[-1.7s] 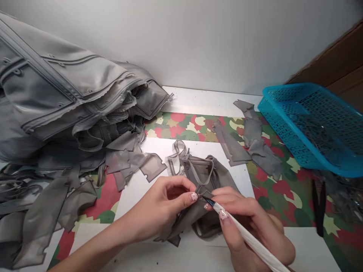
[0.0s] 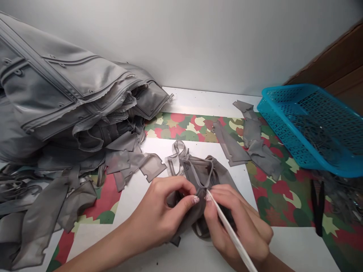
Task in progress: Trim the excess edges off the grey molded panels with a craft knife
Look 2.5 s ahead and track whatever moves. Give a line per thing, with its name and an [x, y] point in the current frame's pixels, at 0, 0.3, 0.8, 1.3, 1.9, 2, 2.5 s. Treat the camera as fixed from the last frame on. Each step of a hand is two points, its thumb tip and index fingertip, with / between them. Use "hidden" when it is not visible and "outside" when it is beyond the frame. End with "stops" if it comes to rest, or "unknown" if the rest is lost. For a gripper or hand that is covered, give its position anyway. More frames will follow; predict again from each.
white-handled craft knife: [231, 233] [245, 233] [244, 238] [246, 235] [239, 233] [238, 233] [238, 241]
left hand: [196, 195]/[195, 203] [199, 193]/[196, 200] [198, 185]/[191, 191] [196, 184]/[193, 193] [196, 190]/[196, 199] [195, 185]/[193, 192] [183, 169]/[183, 178]
right hand: [212, 199]/[208, 202] [216, 201]/[214, 203] [221, 213]/[218, 219] [215, 209]/[214, 213] [210, 203]/[210, 210] [212, 206]/[211, 210] [221, 212]/[217, 224]

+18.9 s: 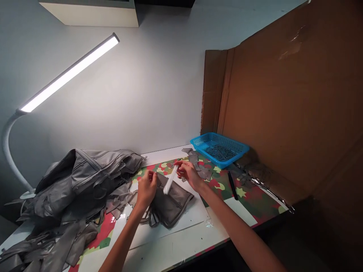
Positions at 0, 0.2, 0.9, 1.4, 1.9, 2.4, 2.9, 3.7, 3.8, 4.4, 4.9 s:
white-handled craft knife: [171, 178] [171, 166] [174, 193] [176, 193] [178, 188] [176, 194] [174, 186] [177, 186] [177, 186] [181, 184] [178, 188]
grey molded panel with loose edge strips: [168, 202] [168, 200] [160, 204] [161, 203] [165, 199] [164, 200] [162, 205] stops
left hand: [161, 174]/[160, 173] [177, 157]/[175, 155] [150, 189]/[149, 189] [146, 188]/[146, 187] [142, 193]/[139, 194] [140, 203]/[137, 204] [147, 191]/[147, 191] [149, 190]/[151, 190] [149, 190]/[151, 190] [156, 192]/[156, 197] [156, 190]/[158, 194]
right hand: [172, 168]/[171, 165] [180, 160]/[180, 155] [165, 186]/[166, 181] [169, 184]/[170, 180] [172, 176]/[173, 172] [163, 183]/[162, 179] [156, 187]/[153, 191] [157, 191]/[154, 195] [157, 191]/[154, 195] [160, 185]/[157, 185] [158, 189]/[158, 190]

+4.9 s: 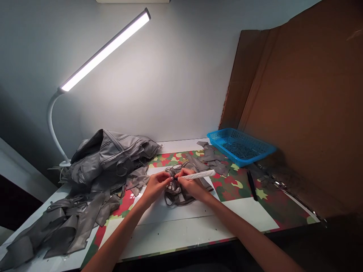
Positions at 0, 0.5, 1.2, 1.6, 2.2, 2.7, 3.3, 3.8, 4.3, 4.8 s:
white-handled craft knife: [195, 176] [193, 177] [197, 172] [205, 165] [199, 169] [201, 167] [222, 156] [238, 155] [227, 154] [188, 203]
left hand: [172, 175]/[173, 179] [174, 177]/[174, 180] [171, 174]/[171, 177] [162, 167]/[166, 167] [168, 171]/[169, 171] [163, 168]/[167, 167] [138, 160]/[139, 160] [126, 162]/[124, 163] [142, 164]/[140, 164] [171, 173]/[171, 181]
right hand: [175, 174]/[174, 174] [174, 176]/[173, 176] [183, 166]/[182, 163] [192, 157]/[186, 157] [181, 167]/[177, 169] [188, 160]/[182, 161] [209, 146]/[204, 145] [226, 141]/[220, 141] [210, 145]/[205, 147] [167, 217]/[169, 215]

